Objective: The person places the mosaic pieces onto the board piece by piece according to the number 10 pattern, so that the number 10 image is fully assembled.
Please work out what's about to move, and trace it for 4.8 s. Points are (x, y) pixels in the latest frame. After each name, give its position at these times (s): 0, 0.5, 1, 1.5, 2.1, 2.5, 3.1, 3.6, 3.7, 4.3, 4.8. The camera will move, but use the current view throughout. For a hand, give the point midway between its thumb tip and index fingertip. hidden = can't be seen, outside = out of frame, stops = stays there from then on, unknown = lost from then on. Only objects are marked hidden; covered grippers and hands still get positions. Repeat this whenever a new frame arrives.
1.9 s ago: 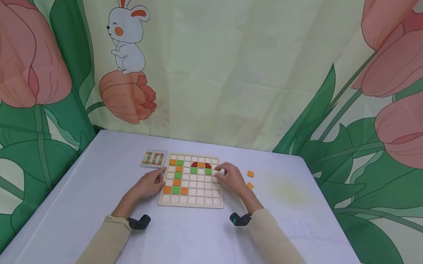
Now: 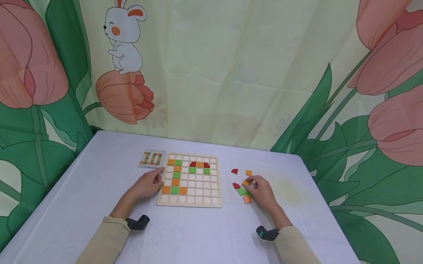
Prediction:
orange square tile: (246, 183) (237, 181) (224, 178) (212, 179) (206, 178) stops
right hand: (247, 184) (238, 182) (226, 179) (214, 178) (207, 179) (210, 178) (226, 178) (239, 177) (240, 177) (248, 175) (246, 174)

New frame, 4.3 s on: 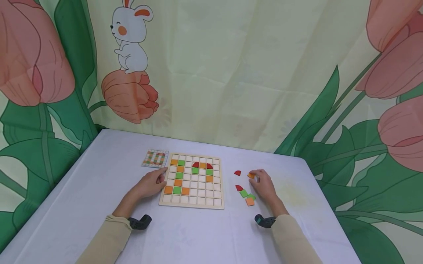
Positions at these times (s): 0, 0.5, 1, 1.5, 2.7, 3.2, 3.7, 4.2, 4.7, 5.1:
orange square tile: (251, 175) (249, 175) (244, 175) (232, 175) (198, 178) (194, 177) stops
right hand: (252, 177) (250, 176) (245, 176) (233, 176) (200, 179) (196, 179) (200, 179) (209, 179) (218, 182) (226, 186)

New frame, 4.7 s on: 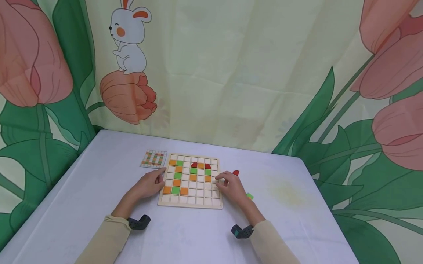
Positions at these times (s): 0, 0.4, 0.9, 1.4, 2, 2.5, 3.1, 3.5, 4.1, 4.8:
green square tile: hidden hidden hidden (242, 193) (240, 193) (227, 190) (210, 187) stops
right hand: (217, 182) (224, 185) (234, 190) (242, 194) (241, 193) (228, 191) (211, 188) (209, 188) (217, 189) (239, 196)

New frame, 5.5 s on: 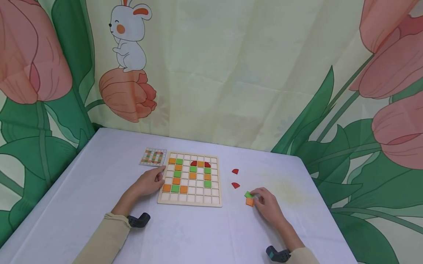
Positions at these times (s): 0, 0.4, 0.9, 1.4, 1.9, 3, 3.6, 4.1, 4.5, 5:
green square tile: (249, 195) (248, 195) (242, 192) (224, 187) (209, 183) (192, 183) stops
orange square tile: (249, 202) (246, 201) (239, 200) hidden hidden (237, 201) stops
right hand: (254, 197) (251, 198) (243, 193) (225, 187) (209, 184) (194, 186) (199, 185) (223, 184) (236, 184) (231, 187)

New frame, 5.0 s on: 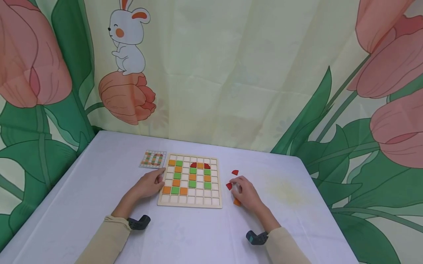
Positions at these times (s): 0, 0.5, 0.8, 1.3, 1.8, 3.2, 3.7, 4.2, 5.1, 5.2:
red quarter-circle tile: (229, 186) (228, 187) (227, 187) (221, 189) (211, 192) (207, 193) stops
orange square tile: (237, 202) (237, 202) (237, 202) hidden hidden hidden (238, 201) (233, 199) (202, 191) (201, 191)
right hand: (231, 188) (229, 189) (227, 190) (219, 191) (210, 194) (228, 196) (238, 202) (234, 200) (203, 193) (201, 193)

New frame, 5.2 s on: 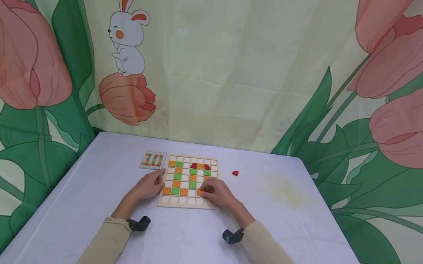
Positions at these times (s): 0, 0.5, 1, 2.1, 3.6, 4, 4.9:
red quarter-circle tile: (235, 173) (235, 173) (235, 173) (235, 173) (229, 181) (226, 184) (212, 187)
right hand: (201, 194) (201, 196) (210, 187) (233, 175) (231, 184) (227, 185) (213, 189)

